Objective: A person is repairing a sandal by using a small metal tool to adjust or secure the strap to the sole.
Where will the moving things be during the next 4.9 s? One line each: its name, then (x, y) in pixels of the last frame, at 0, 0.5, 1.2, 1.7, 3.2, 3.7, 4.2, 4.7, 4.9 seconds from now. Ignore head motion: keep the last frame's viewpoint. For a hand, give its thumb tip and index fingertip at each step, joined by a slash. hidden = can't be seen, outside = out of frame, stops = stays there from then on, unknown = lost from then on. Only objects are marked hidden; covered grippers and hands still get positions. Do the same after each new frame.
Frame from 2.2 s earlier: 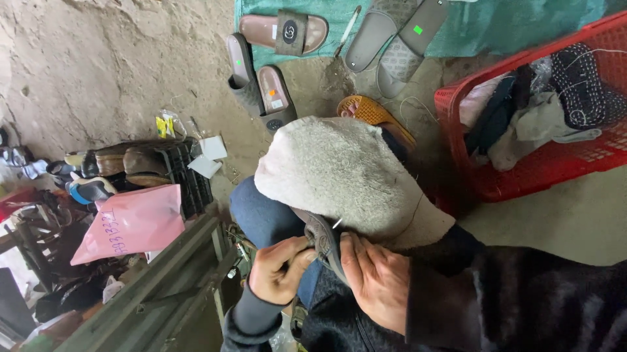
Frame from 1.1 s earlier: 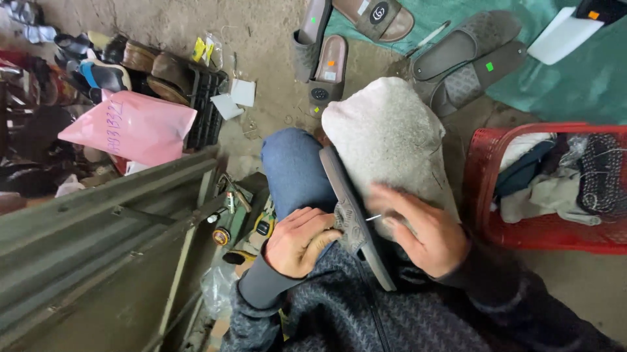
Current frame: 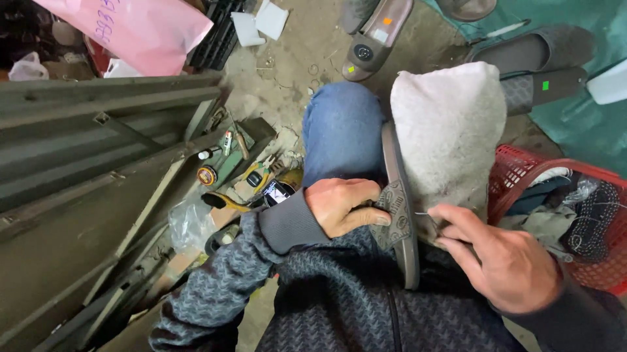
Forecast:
gray patterned slide sandal: (399, 208) (395, 208) (396, 209) (390, 200) (371, 217) (371, 217) (371, 217) (380, 202) (402, 203)
thin metal stitching awl: (377, 207) (364, 208) (351, 201) (342, 197) (307, 184) (322, 184) (326, 175) (339, 185) (344, 190)
thin dark thread: (423, 219) hidden hidden hidden (458, 171) (470, 169) (367, 168) hidden hidden
left hand: (384, 221)/(365, 208) (385, 217)/(360, 203) (392, 219)/(369, 188) (378, 232)/(341, 181) (330, 189)/(307, 174) (345, 191)/(344, 169) (356, 183)/(359, 176) (339, 178)/(342, 185) (363, 204)/(354, 205)
right hand: (445, 247)/(436, 208) (464, 246)/(399, 223) (440, 249)/(399, 225) (391, 223)/(394, 223) (345, 190)/(353, 189) (355, 180)/(359, 172) (352, 165)/(360, 163) (366, 234)/(390, 170) (408, 242)/(431, 190)

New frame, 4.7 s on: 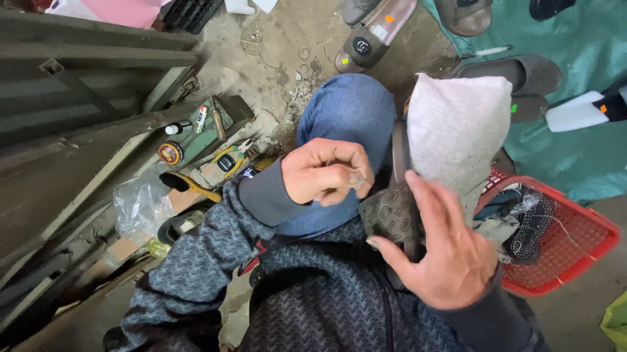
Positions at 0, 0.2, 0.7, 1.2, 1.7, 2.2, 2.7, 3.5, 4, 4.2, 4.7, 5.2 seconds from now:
gray patterned slide sandal: (396, 207) (406, 208) (418, 212) (418, 209) (419, 222) (420, 230) (423, 234) (418, 231) (413, 225) stops
thin metal stitching awl: (354, 186) (359, 191) (402, 191) (401, 172) (399, 207) (404, 209) (408, 212) (407, 204) (399, 204) (398, 207) (404, 204) (400, 196)
left hand: (359, 179)/(361, 187) (379, 208)/(366, 207) (419, 212)/(388, 196) (415, 182)/(393, 176) (397, 212)/(401, 207) (398, 210)/(392, 206) (403, 213)/(410, 207) (405, 208)/(404, 203) (388, 208)/(386, 199) (387, 209)/(385, 201) (391, 203)/(393, 191) (381, 190)/(389, 193)
right hand: (374, 238)/(410, 175) (408, 247)/(434, 197) (444, 258)/(459, 209) (450, 249)/(457, 205) (442, 270)/(460, 222) (442, 269)/(455, 219) (449, 265)/(455, 218) (456, 260)/(456, 217) (445, 259)/(445, 217) (445, 259)/(448, 218) (450, 258)/(451, 222) (464, 243)/(451, 231)

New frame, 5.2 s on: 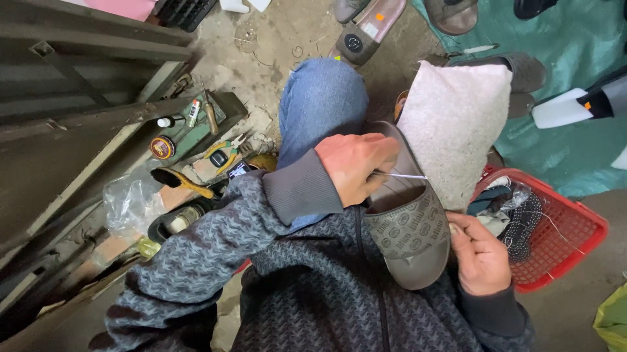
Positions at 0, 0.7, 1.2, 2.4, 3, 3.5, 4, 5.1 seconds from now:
gray patterned slide sandal: (406, 207) (405, 204) (407, 204) (402, 206) (405, 206) (425, 190) (420, 191) (433, 187)
thin metal stitching awl: (390, 175) (387, 179) (376, 185) (394, 186) (382, 184) (366, 160) (358, 161) (378, 122)
thin dark thread: hidden (460, 227) hidden hidden hidden hidden hidden (390, 168)
left hand: (372, 170)/(380, 171) (372, 173)/(375, 177) (361, 182)/(369, 185) (384, 189)/(396, 202) (386, 191)/(397, 198) (359, 161)/(370, 165) (360, 164)/(368, 168) (363, 145)/(386, 108)
right hand: (454, 227)/(442, 216) (501, 250)/(490, 242) (454, 223)/(455, 216) (430, 277)/(438, 227) (428, 268)/(431, 230) (457, 228)/(468, 244) (447, 235)/(481, 257) (494, 228)/(467, 212)

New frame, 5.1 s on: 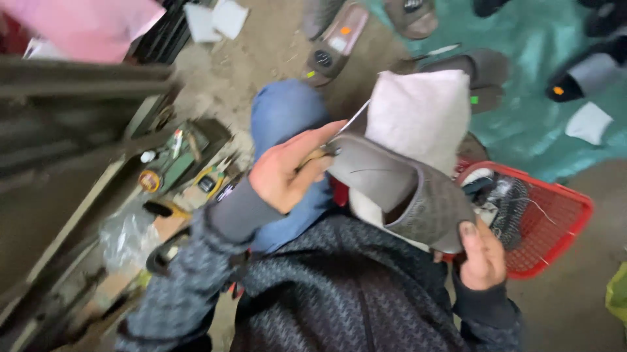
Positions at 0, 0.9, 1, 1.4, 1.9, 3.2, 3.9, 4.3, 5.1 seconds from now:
gray patterned slide sandal: (402, 191) (435, 195) (433, 196) (436, 192) (427, 191) (422, 191) (377, 202) (384, 200) (372, 207)
thin metal stitching awl: (335, 137) (362, 176) (362, 183) hidden hidden (383, 183) (339, 196) (340, 193) (338, 186)
left hand: (325, 160)/(341, 123) (352, 194)/(371, 166) (356, 197)/(378, 173) (408, 186)/(430, 174) (417, 158)/(420, 160) (399, 180)/(411, 181) (342, 203)/(348, 196) (337, 201)/(346, 186) (338, 193)/(343, 184)
right hand: (467, 223)/(443, 209) (491, 187)/(475, 229) (489, 185)/(474, 224) (495, 173)/(488, 162) (472, 199)/(483, 164) (453, 227)/(466, 205) (390, 245)/(403, 214) (397, 221)/(405, 211) (353, 281)/(401, 211)

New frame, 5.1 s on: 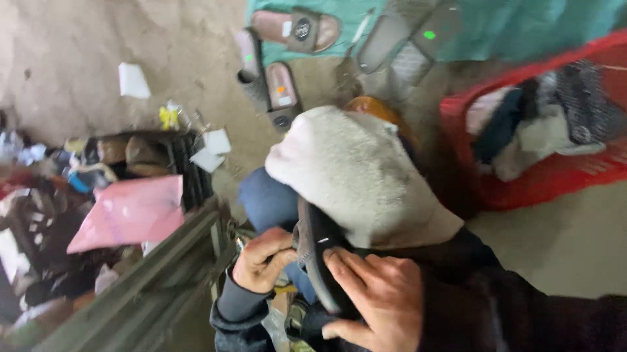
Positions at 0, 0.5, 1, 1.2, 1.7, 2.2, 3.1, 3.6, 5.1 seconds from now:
gray patterned slide sandal: (319, 254) (296, 268) (307, 240) (310, 234) (299, 240) (301, 236) (320, 221) (323, 219) (329, 214)
thin metal stitching awl: (293, 249) (265, 261) (278, 238) (284, 237) (277, 245) (279, 242) hidden hidden (256, 252)
thin dark thread: hidden (314, 208) (346, 226) (371, 235) (322, 229) (331, 227) hidden hidden hidden
left hand: (293, 256)/(299, 242) (262, 266)/(273, 247) (281, 245)/(290, 237) (291, 240)/(284, 245) (284, 253)/(281, 245) (287, 249)/(282, 239) (312, 230)/(273, 204) (314, 229)/(282, 207) (272, 250)/(239, 242)
right hand: (317, 336)/(326, 254) (396, 181)/(407, 141) (363, 229)/(355, 228) (390, 238)/(387, 234) (329, 226)/(324, 218) (341, 236)/(327, 210) (347, 244)/(350, 218) (349, 235)/(350, 221) (344, 229)/(346, 200)

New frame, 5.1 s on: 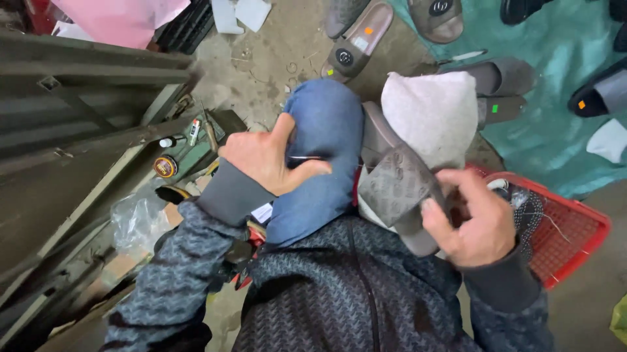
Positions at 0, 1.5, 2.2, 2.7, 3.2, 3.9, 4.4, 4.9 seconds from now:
gray patterned slide sandal: (400, 181) (366, 189) (369, 180) (410, 177) (424, 186) (421, 182) (432, 187) (416, 184)
thin metal stitching awl: (302, 158) (320, 155) (319, 151) (349, 139) (410, 161) (401, 167) (402, 156) (381, 159)
left hand: (327, 171)/(286, 134) (346, 172)/(342, 135) (343, 163)/(309, 162) (374, 155)/(356, 154) (398, 157)/(405, 154) (393, 168)/(390, 160) (392, 161)/(389, 161) (364, 154)/(376, 149)
right hand: (426, 205)/(438, 183) (352, 145)/(352, 144) (347, 236)/(398, 178) (443, 217)/(449, 229) (468, 209)/(456, 205) (467, 211)/(461, 225) (472, 217)/(483, 243) (449, 218)/(456, 239)

